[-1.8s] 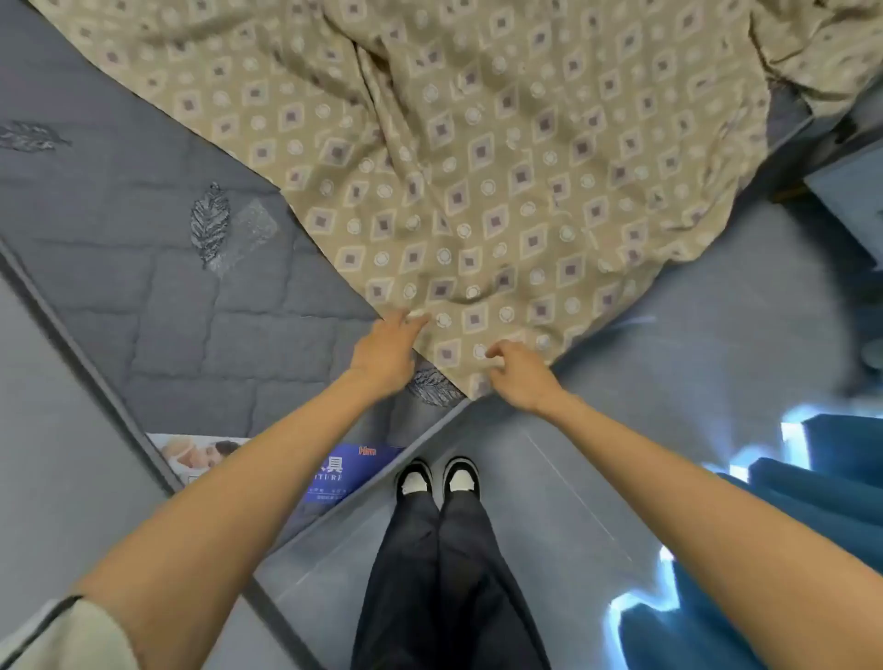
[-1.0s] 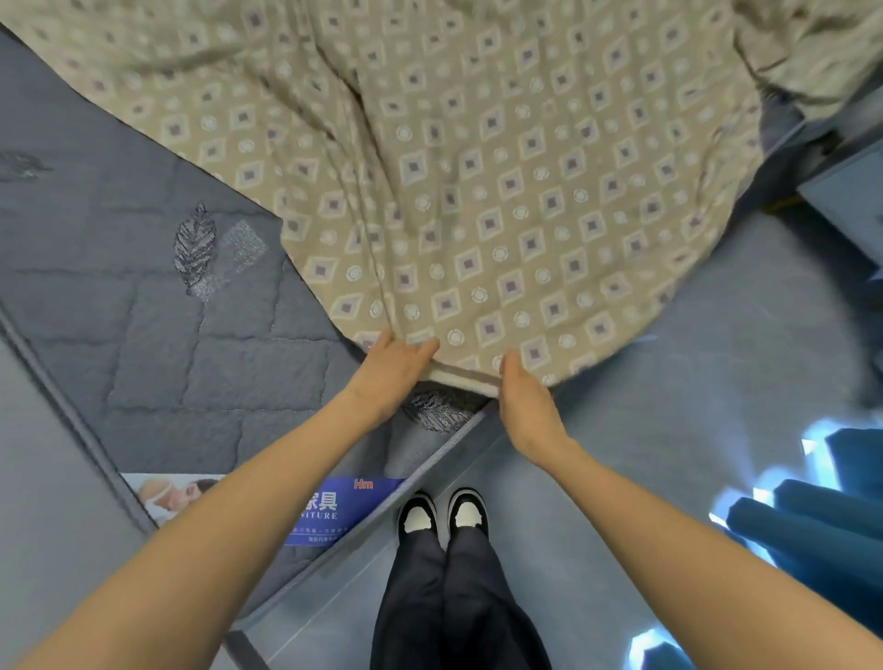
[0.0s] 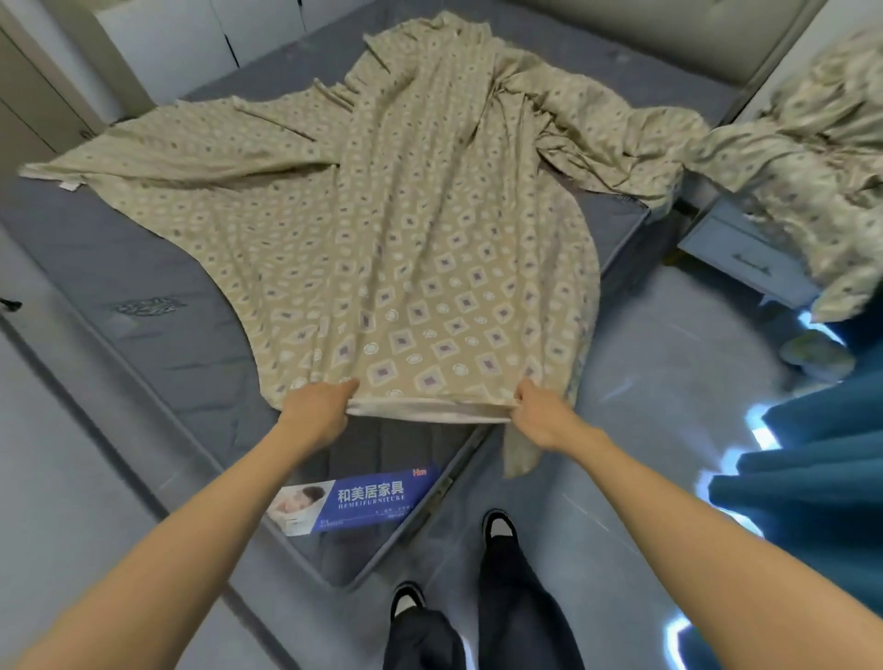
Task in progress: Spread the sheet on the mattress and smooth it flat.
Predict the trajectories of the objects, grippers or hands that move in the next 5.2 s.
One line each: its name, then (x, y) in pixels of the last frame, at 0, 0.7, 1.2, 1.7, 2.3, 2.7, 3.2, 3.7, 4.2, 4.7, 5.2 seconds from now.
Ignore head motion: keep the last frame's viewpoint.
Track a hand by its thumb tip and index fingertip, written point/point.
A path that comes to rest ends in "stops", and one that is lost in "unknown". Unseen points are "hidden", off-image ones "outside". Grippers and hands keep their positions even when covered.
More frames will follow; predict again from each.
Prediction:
beige diamond-patterned bed sheet: (414, 207) (367, 233) (341, 269) (319, 319) (289, 417) (300, 464) (326, 468) (327, 449) (342, 237) stops
left hand: (333, 403)/(356, 371) (255, 448)/(292, 414) (235, 496)/(257, 477) (207, 556)/(236, 514) (206, 647)/(214, 593) (223, 648)/(230, 603) (268, 613)/(274, 564) (284, 605)/(284, 575) (301, 503)/(307, 478) (453, 319)/(453, 302) (588, 173)/(585, 167)
right hand: (517, 408)/(516, 404) (480, 466)/(480, 457) (453, 512)/(459, 501) (395, 588)/(405, 538) (357, 656)/(366, 630) (356, 653)/(363, 632) (352, 626)/(364, 599) (376, 626)/(376, 606) (417, 489)/(412, 483) (596, 308)/(575, 306) (705, 184)/(684, 185)

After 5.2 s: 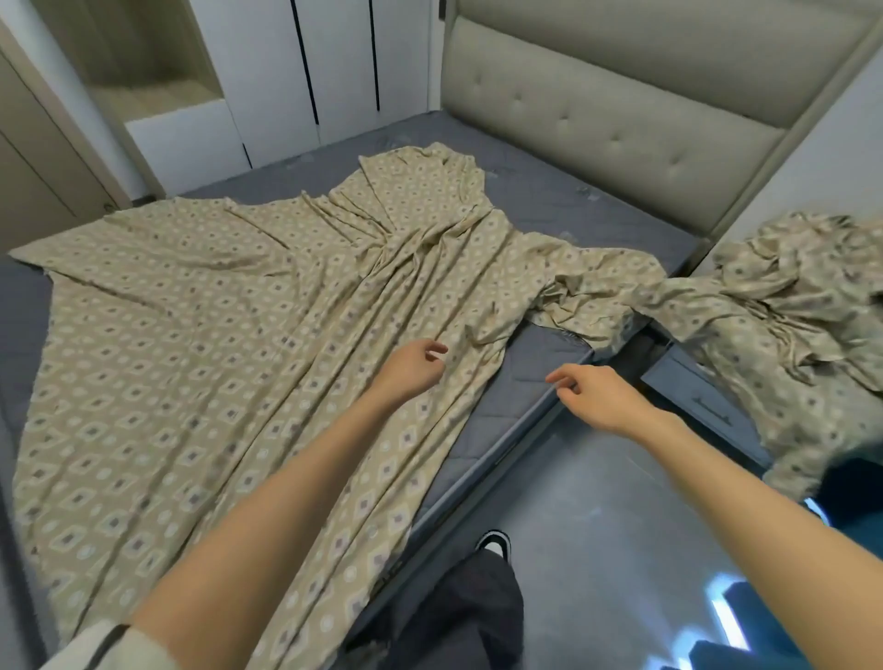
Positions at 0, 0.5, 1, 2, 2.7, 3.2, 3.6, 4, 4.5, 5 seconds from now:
beige diamond-patterned bed sheet: (297, 325) (297, 325) (297, 325) (408, 332) (412, 322) (411, 298) (436, 306) (452, 325) (447, 292) (447, 292)
left hand: (438, 361)/(448, 348) (535, 233)/(538, 231) (530, 255)/(526, 257) (523, 352)/(510, 354) (537, 348)/(518, 347) (609, 342)/(578, 320) (638, 333)/(625, 331) (691, 342)/(677, 358) (706, 350)/(689, 350) (667, 273)/(652, 273)
right hand: (560, 386)/(548, 379) (623, 287)/(611, 290) (594, 278)/(589, 287) (541, 320)/(529, 320) (556, 302)/(558, 311) (639, 296)/(624, 294) (688, 268)/(697, 270) (726, 289)/(706, 288) (729, 297)/(704, 301) (704, 257)/(684, 263)

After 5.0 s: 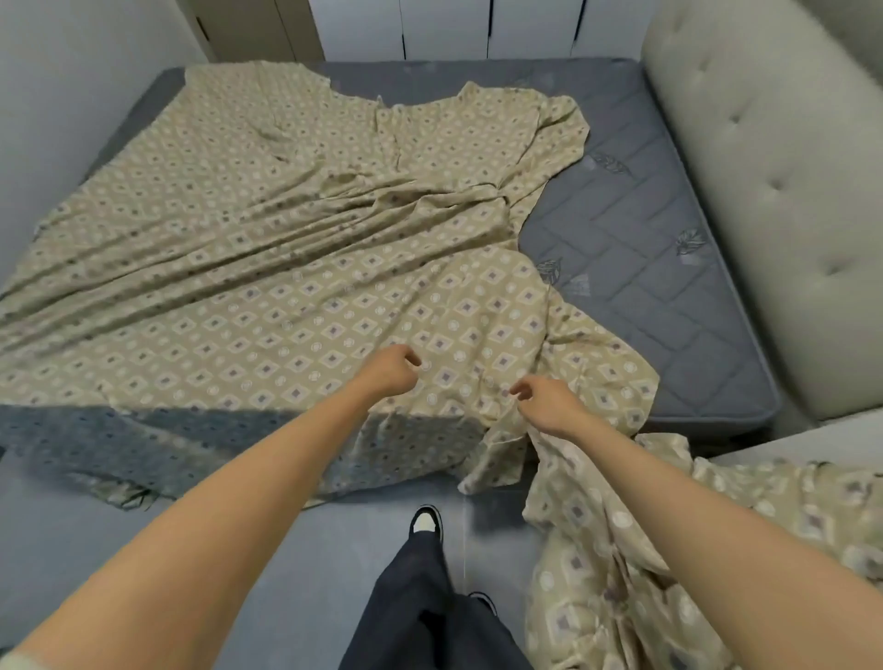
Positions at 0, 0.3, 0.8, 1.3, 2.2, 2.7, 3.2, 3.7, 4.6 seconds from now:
beige diamond-patterned bed sheet: (317, 256) (317, 256) (317, 256) (416, 248) (387, 256) (400, 240) (454, 208) (495, 198) (574, 272)
left hand: (407, 370)/(418, 360) (446, 309)/(454, 302) (503, 273)/(508, 269) (540, 272)/(544, 264) (489, 302)/(491, 300) (504, 306)/(496, 301) (584, 260)/(583, 251) (653, 243)/(676, 236) (729, 214)/(766, 187)
right hand: (525, 400)/(511, 390) (539, 359)/(530, 354) (571, 321)/(569, 313) (591, 325)/(604, 318) (541, 354)/(553, 350) (556, 344)/(562, 340) (692, 282)/(694, 297) (793, 245)/(785, 263) (782, 321)/(773, 345)

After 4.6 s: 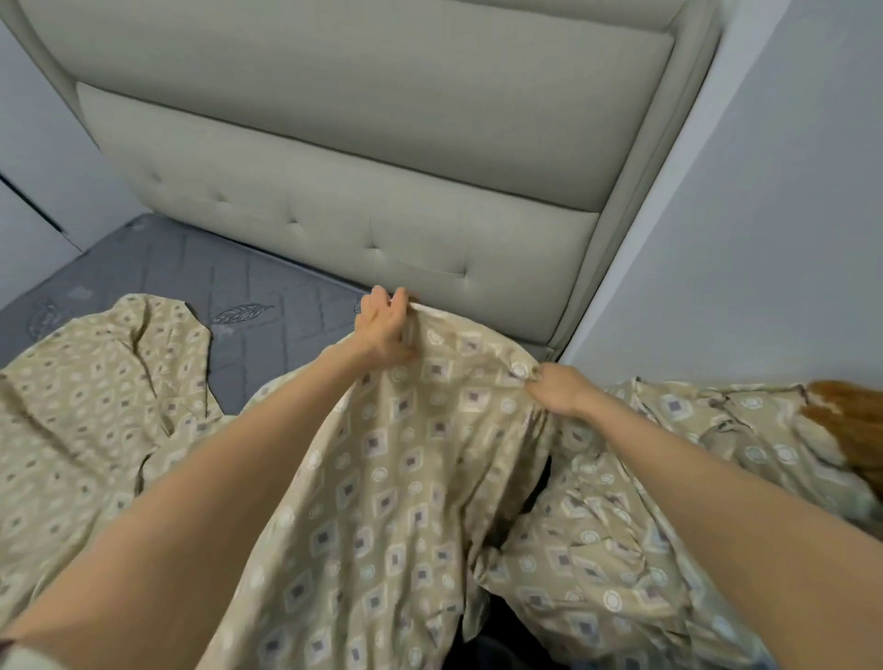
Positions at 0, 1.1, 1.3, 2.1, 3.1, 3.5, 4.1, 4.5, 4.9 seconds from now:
beige diamond-patterned bed sheet: (352, 477) (418, 410) (425, 410) (443, 401) (398, 448) (360, 490) (344, 502) (357, 458) (369, 383)
left hand: (409, 349)/(404, 307) (444, 333)/(428, 331) (446, 333)/(432, 334) (463, 336)/(454, 337) (392, 393)/(381, 379) (394, 431)/(378, 418) (360, 426)/(360, 400) (369, 378)/(362, 381) (372, 296)/(374, 288)
right hand: (523, 383)/(535, 399) (551, 329)/(542, 332) (542, 336)/(534, 343) (544, 342)/(546, 344) (473, 358)/(472, 340) (427, 387)/(419, 383) (419, 417)/(419, 414) (425, 366)/(428, 368) (424, 301)/(431, 302)

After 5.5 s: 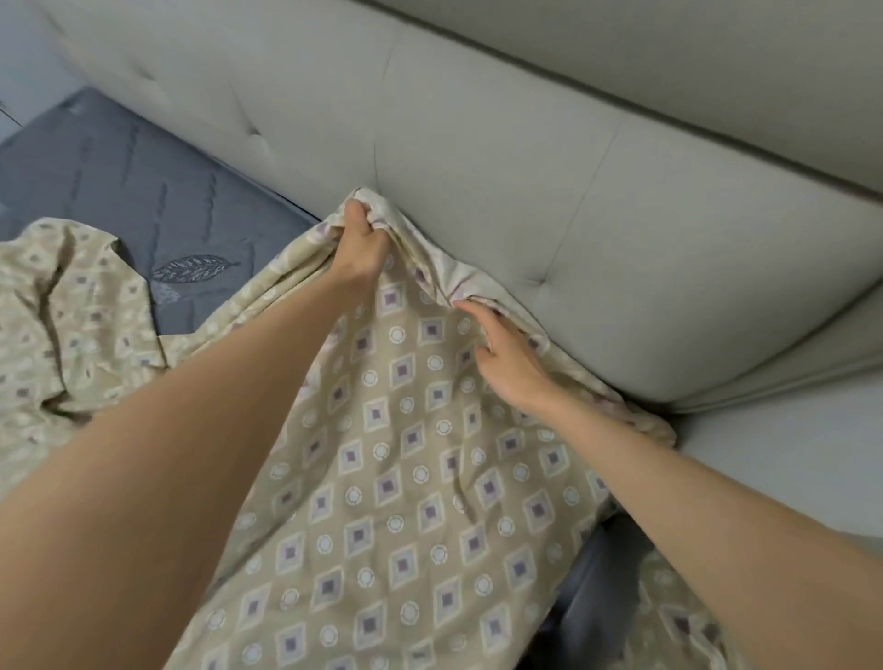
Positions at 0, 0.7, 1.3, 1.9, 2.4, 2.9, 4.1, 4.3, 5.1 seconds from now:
beige diamond-patterned bed sheet: (373, 463) (417, 481) (422, 462) (432, 451) (433, 458) (355, 486) (336, 458) (338, 457) (357, 439)
left hand: (373, 235)/(376, 215) (451, 388)/(456, 349) (448, 360)/(454, 347) (486, 351)/(478, 335) (479, 357)/(483, 331) (355, 384)/(355, 360) (314, 329)/(316, 325) (348, 350)/(346, 327) (380, 345)/(361, 303)
right hand: (485, 347)/(452, 302) (557, 418)/(576, 382) (600, 407)/(607, 389) (608, 397)/(625, 406) (602, 393)/(600, 397) (463, 360)/(452, 347) (406, 304)/(405, 299) (403, 312)/(413, 294) (399, 273)/(411, 280)

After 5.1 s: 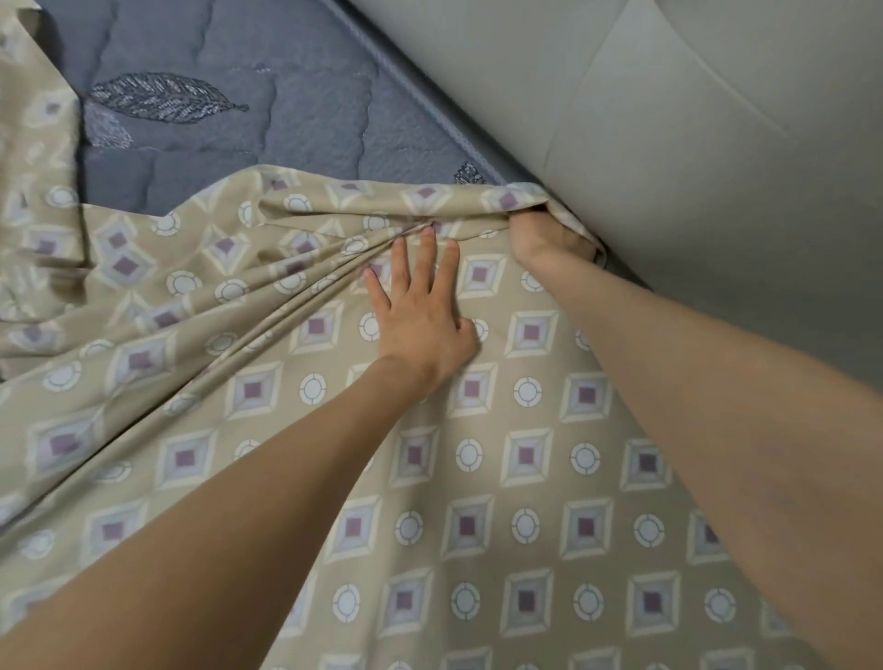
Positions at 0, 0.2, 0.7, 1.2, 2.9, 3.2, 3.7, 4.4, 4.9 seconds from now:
beige diamond-patterned bed sheet: (386, 449) (395, 457) (398, 447) (441, 454) (496, 526) outside hidden hidden hidden
left hand: (463, 315)/(449, 234) (469, 315)/(449, 234) (464, 315)/(447, 233) (467, 312)/(450, 241) (717, 584)/(751, 529) outside/(665, 599) unknown
right hand: (522, 197)/(526, 213) (532, 254)/(538, 223) (537, 216)/(536, 224) (614, 304)/(612, 306) (808, 608)/(762, 574) outside/(870, 669) unknown

